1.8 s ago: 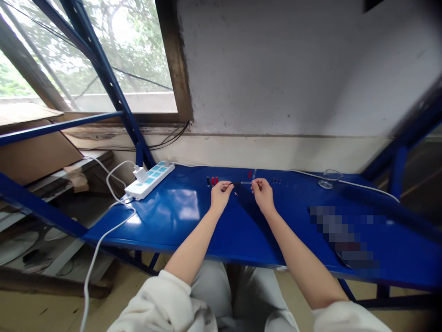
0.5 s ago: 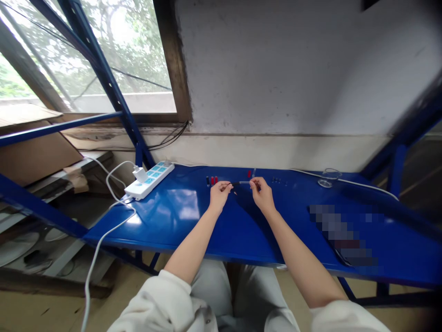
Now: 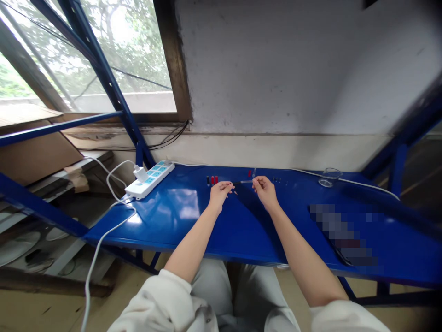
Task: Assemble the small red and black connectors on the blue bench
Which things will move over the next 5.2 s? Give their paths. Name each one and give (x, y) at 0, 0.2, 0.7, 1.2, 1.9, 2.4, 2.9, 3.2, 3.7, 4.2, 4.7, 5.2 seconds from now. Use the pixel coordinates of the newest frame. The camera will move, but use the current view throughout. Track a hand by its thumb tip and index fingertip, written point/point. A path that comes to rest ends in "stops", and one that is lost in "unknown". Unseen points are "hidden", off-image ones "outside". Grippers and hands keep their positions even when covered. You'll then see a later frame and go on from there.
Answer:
black connector sleeve: (237, 184) (237, 183) (242, 186) (242, 183) (223, 179) stops
red connector sleeve: (249, 172) (249, 172) (249, 172) (249, 172) (249, 172) (249, 172) (249, 172) (249, 172) (247, 175) (245, 177) (241, 181) (238, 180)
left hand: (233, 185)/(232, 184) (233, 185)/(232, 184) (239, 188)/(237, 187) (242, 182)/(241, 181) (224, 177)/(224, 178) (219, 177)/(223, 178) (224, 177)/(227, 173) (244, 177)/(249, 166) (249, 178)/(251, 169) (245, 179)/(244, 178) (240, 184)/(238, 184) (236, 182)/(233, 182)
right hand: (254, 180)/(254, 182) (253, 181)/(254, 182) (248, 184)/(249, 186) (249, 182)/(248, 185) (245, 184)/(244, 186) (246, 184)/(244, 186) (249, 183)/(247, 184) (257, 189)/(259, 181) (256, 191)/(258, 182) (253, 189)/(256, 182) (246, 180)/(250, 176) (253, 173)/(252, 170)

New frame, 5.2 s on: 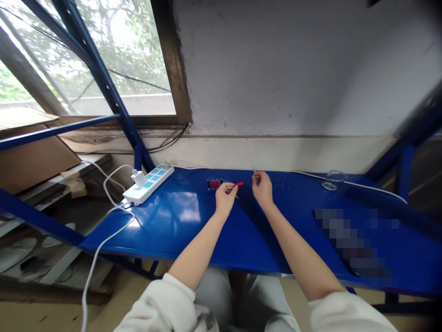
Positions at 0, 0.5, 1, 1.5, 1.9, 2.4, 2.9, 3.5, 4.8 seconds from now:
red connector sleeve: (239, 184) (241, 184) (241, 183) (242, 185) (237, 185) (229, 185) (228, 183) (228, 183) hidden
clear plastic tube: (255, 172) (250, 181) (251, 181) hidden hidden hidden hidden hidden hidden
left hand: (237, 187)/(234, 186) (238, 186)/(236, 186) (237, 185)/(236, 185) (239, 185)/(237, 183) (230, 183)/(229, 177) (215, 181)/(216, 180) (230, 187)/(232, 190) (235, 193)/(237, 196) (233, 192)/(227, 175)
right hand: (254, 176)/(253, 174) (258, 177)/(257, 182) (258, 178)/(257, 181) (247, 184)/(246, 186) (237, 190)/(238, 190) (229, 188)/(229, 188) (236, 191)/(238, 188) (248, 194)/(246, 196) (247, 195)/(245, 198)

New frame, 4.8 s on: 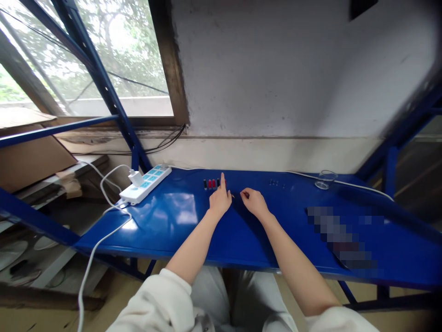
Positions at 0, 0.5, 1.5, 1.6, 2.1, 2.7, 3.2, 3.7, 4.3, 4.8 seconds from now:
black connector sleeve: (218, 183) (218, 183) (218, 183) (218, 183) (218, 183) (218, 183) (218, 183) (218, 183) (227, 185) (235, 187)
red connector sleeve: hidden (225, 185) (224, 183) (224, 183) (233, 191) (242, 182) (246, 177) stops
clear plastic tube: hidden hidden (233, 186) (234, 186) (234, 183) (246, 179) (250, 174) stops
left hand: (229, 192)/(223, 175) (226, 185)/(227, 182) (220, 179)/(223, 186) (220, 179)/(222, 186) (232, 184)/(232, 191) (229, 188)/(230, 185) (233, 196)/(237, 194) (233, 196)/(236, 194) (222, 189)/(219, 178) (234, 187)/(234, 185)
right hand: (243, 194)/(241, 197) (242, 194)/(240, 197) (239, 188)/(239, 190) (240, 188)/(240, 189) (236, 191)/(235, 192) (241, 185)/(243, 188) (247, 179)/(248, 181) (248, 181)/(248, 181) (242, 190)/(246, 194) (247, 182)/(244, 193)

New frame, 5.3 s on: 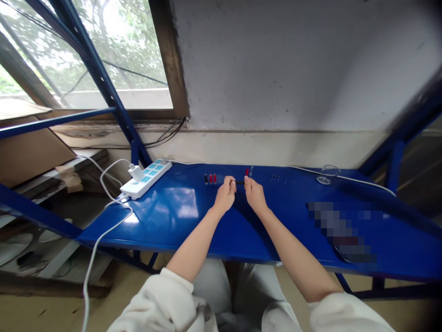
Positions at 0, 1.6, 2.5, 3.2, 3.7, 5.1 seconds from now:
black connector sleeve: (240, 182) (233, 185) (236, 185) (248, 175) stops
clear plastic tube: hidden (239, 176) hidden (252, 175) stops
left hand: (235, 182)/(236, 184) (231, 178)/(232, 184) (235, 182)/(236, 179) (233, 191)/(234, 192) (236, 191)/(237, 193) (218, 183)/(219, 179)
right hand: (246, 178)/(246, 189) (243, 181)/(242, 180) (235, 190)/(234, 189) (248, 178)/(250, 180) (247, 177)/(249, 179) (244, 186)/(246, 188)

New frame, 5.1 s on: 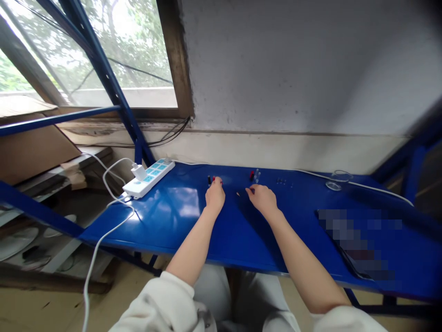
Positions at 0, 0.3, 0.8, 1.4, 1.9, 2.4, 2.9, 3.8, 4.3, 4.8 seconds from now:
red connector sleeve: (221, 182) (242, 186) (243, 184) (236, 188) (240, 190) (254, 185) stops
clear plastic tube: hidden hidden hidden (243, 181) (251, 182) (257, 183) (258, 181) stops
left hand: (222, 185)/(223, 181) (237, 187)/(237, 184) (236, 182)/(239, 189) (231, 182)/(232, 190) (238, 184)/(238, 188) (237, 194)/(240, 195) (240, 195)/(242, 197) (241, 195)/(243, 196) (240, 195)/(242, 194) (232, 189)/(233, 182)
right hand: (248, 189)/(250, 192) (250, 180)/(247, 192) (251, 179)/(250, 192) (247, 186)/(246, 187) (238, 194)/(240, 196) (253, 188)/(254, 189) (253, 185)/(254, 188) (254, 186)/(259, 189) (254, 189)/(258, 191) (249, 190)/(250, 194)

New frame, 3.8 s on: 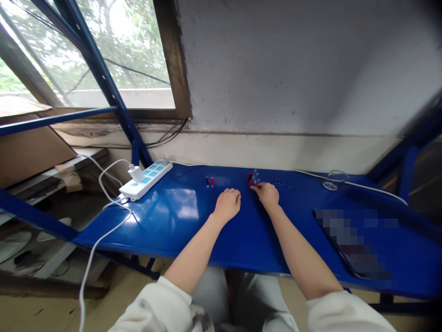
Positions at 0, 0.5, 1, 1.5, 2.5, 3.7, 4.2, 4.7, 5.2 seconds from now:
red connector sleeve: (212, 182) (212, 182) (212, 182) (211, 182) (210, 181) (230, 180) (240, 186) (243, 185) (232, 182)
left hand: (239, 196)/(241, 197) (238, 195)/(240, 195) (230, 190)/(231, 183) (222, 186)/(222, 175) (211, 182)/(213, 178) (228, 181)/(226, 178) (241, 188)/(242, 186) (238, 184)/(238, 185) (236, 182)/(234, 183)
right hand: (252, 187)/(257, 190) (252, 190)/(256, 192) (247, 191)/(249, 195) (245, 192)/(247, 197) (236, 192)/(233, 190) (232, 176)/(234, 177) (248, 182)/(248, 191) (251, 181)/(250, 190) (244, 189)/(242, 187)

